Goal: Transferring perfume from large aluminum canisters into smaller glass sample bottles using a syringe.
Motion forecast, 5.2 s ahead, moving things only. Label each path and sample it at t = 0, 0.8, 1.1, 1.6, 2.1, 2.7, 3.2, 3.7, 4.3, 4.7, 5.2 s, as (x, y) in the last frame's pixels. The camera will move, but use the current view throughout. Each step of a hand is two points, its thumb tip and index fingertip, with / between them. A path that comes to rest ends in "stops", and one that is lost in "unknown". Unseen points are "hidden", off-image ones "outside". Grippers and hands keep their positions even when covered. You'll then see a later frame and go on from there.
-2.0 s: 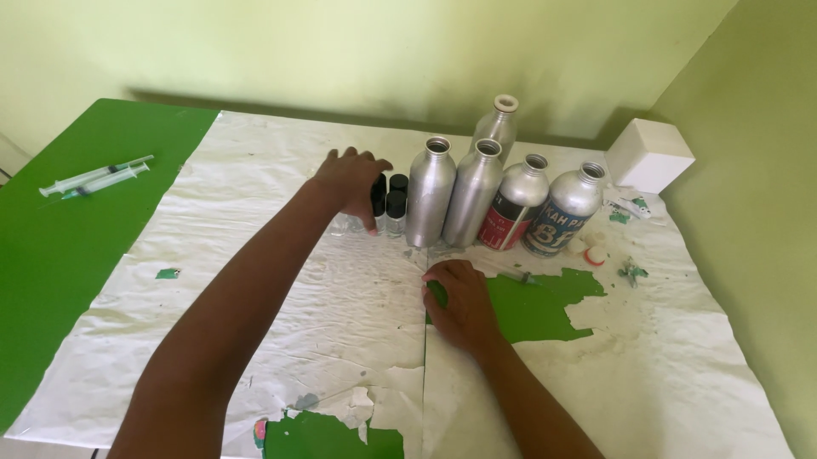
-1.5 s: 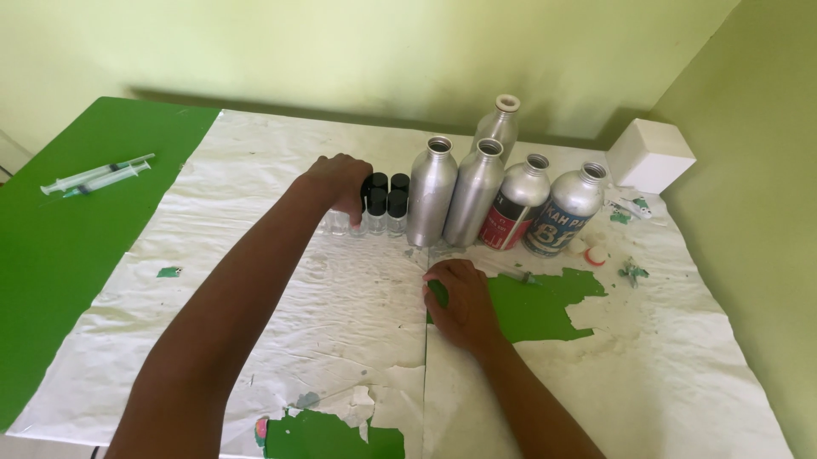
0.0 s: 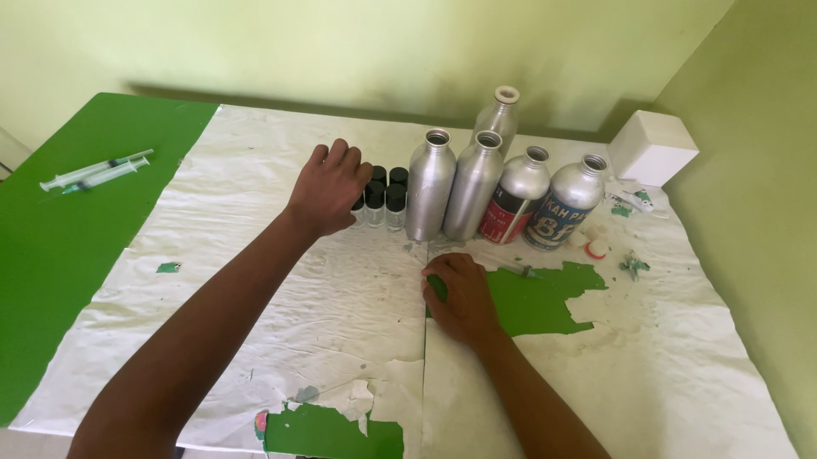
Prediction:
small clear glass sample bottle: (394, 218) (394, 218) (394, 218) (394, 218) (394, 218) (394, 218) (394, 218) (394, 218) (414, 240) (429, 256) (448, 278)
black spray cap with dip tube: (396, 196) (396, 196) (396, 196) (396, 196) (396, 196) (396, 196) (396, 196) (396, 196) (395, 195) (400, 220) (440, 254)
left hand: (344, 216)/(357, 176) (385, 214)/(385, 178) (335, 209)/(324, 181) (323, 226)/(312, 186) (320, 216)/(309, 189) (320, 211)/(304, 185) (328, 224)/(288, 183) (338, 229)/(317, 232) (394, 223)/(393, 185) (405, 229)/(399, 219) (443, 268)/(426, 223)

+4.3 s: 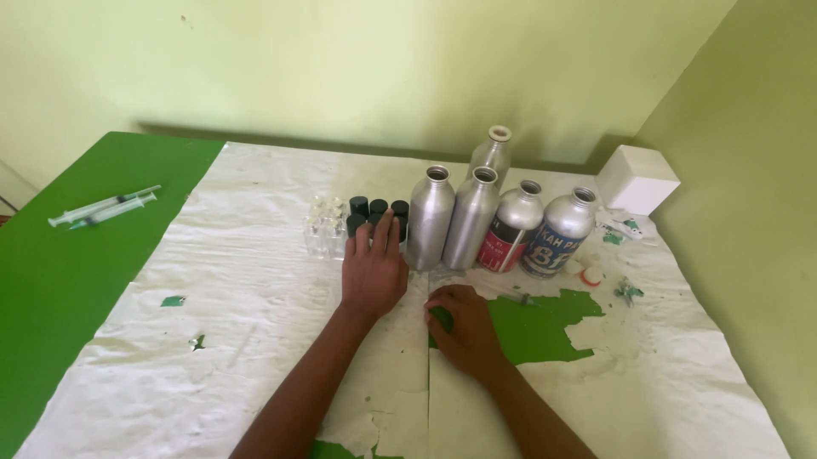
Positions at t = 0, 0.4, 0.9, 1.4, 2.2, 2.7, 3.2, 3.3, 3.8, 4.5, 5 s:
small clear glass sample bottle: (418, 272) (433, 287) (452, 308) (444, 311) (450, 312) (441, 309) (437, 309) (439, 310) stops
black spray cap with dip tube: (398, 228) (403, 252) (444, 284) (439, 285) (435, 285) (391, 266) (411, 272) (415, 275) (438, 280) (580, 276) (648, 317)
left hand: (397, 255)/(397, 219) (409, 261)/(403, 251) (448, 298)/(430, 255) (464, 313)/(430, 260) (448, 298)/(435, 269) (399, 258)/(392, 246) (422, 279)/(401, 257) (425, 282)/(406, 258) (449, 291)/(429, 263) (459, 318)/(445, 276) (453, 335)/(448, 288)
right hand: (429, 321)/(425, 310) (430, 320)/(426, 307) (436, 309)/(441, 305) (436, 307)/(446, 314) (430, 312)/(441, 307) (425, 316)/(441, 309) (425, 322)/(431, 295) (429, 321)/(436, 288) (441, 308)/(474, 265) (559, 276)/(593, 263) (627, 323)/(695, 299)

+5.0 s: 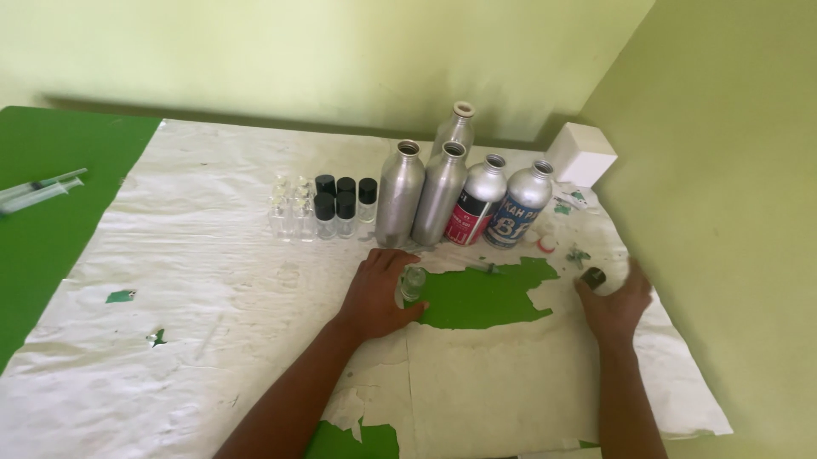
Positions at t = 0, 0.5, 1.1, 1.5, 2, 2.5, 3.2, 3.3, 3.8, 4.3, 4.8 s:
clear syringe with green needle hub: (483, 268) (461, 263) (437, 258) (432, 250) (430, 251) (437, 251) (445, 253) (445, 251) (506, 231) (573, 189) (560, 182)
left hand: (426, 305)/(418, 261) (424, 301)/(412, 259) (428, 301)/(414, 263) (394, 236)/(401, 243) (397, 250)/(397, 250) (395, 248)/(397, 250) (397, 258)/(397, 254) stops
right hand: (575, 285)/(630, 260) (458, 255)/(461, 235) (445, 268)/(445, 257) (449, 253)/(450, 246) (446, 255)/(448, 251) (456, 250)/(454, 252) (457, 252)/(459, 254) (459, 250)/(461, 253) (510, 228)/(506, 233) (544, 184)/(564, 172) (525, 176)/(539, 171)

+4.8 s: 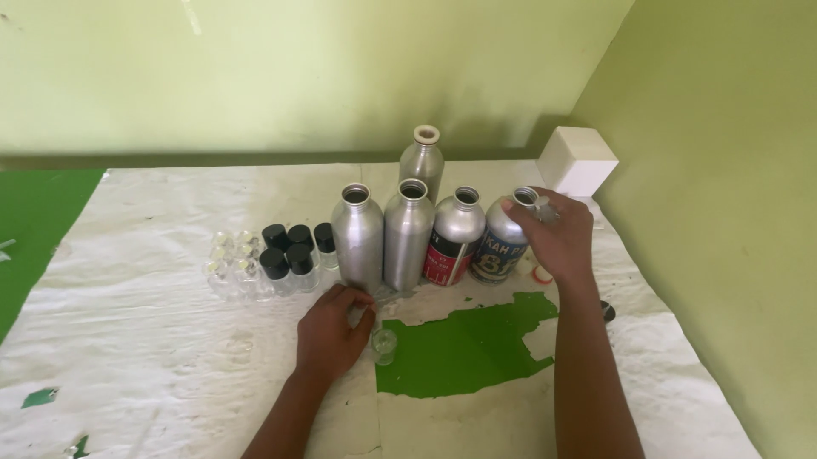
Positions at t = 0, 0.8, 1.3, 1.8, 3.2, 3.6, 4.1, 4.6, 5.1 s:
clear syringe with green needle hub: (545, 209) (587, 220) (628, 200) (631, 178) (580, 169) (580, 170) (554, 161) (575, 163) (571, 163)
right hand: (503, 205)/(520, 195) (604, 174)/(586, 163) (681, 161)/(648, 169) (723, 159)/(684, 166) (638, 143)/(612, 126) (640, 142)/(616, 116) (585, 123)/(563, 122) (623, 131)/(603, 115) (621, 129)/(598, 110)

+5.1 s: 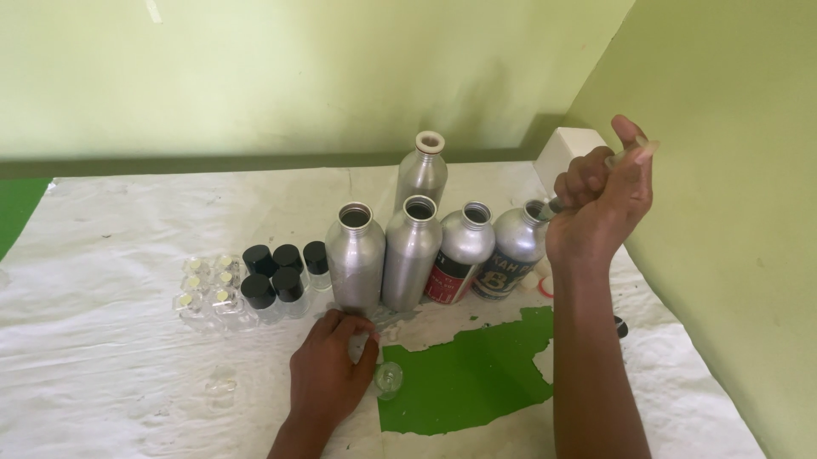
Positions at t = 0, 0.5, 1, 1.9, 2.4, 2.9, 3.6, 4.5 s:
clear syringe with green needle hub: (588, 181) (570, 170) (569, 177) (568, 180) (577, 181) (583, 181) (583, 179) (574, 176)
right hand: (649, 147)/(618, 122) (608, 138)/(586, 121) (608, 135)/(586, 125) (606, 140)/(577, 134) (623, 148)/(587, 137) (640, 150)/(604, 136) (646, 153)/(607, 130) (618, 140)/(594, 132)

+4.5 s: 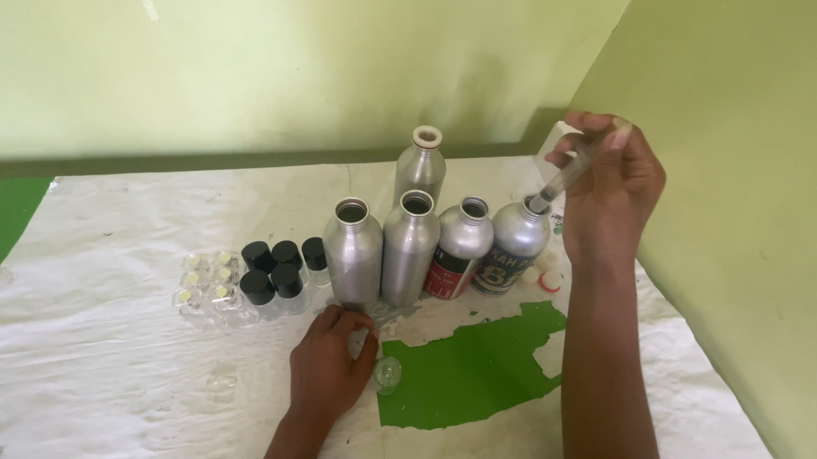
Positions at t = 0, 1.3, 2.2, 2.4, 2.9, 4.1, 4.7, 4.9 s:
clear syringe with green needle hub: (571, 170) (589, 181) (599, 172) (602, 173) (602, 191) (702, 205) (531, 281) (518, 296)
right hand: (615, 132)/(591, 124) (657, 140)/(625, 118) (690, 135)/(630, 149) (703, 143)/(629, 143) (676, 166)/(638, 190) outside/(761, 203) (616, 268)/(589, 258) (581, 273)/(547, 279)

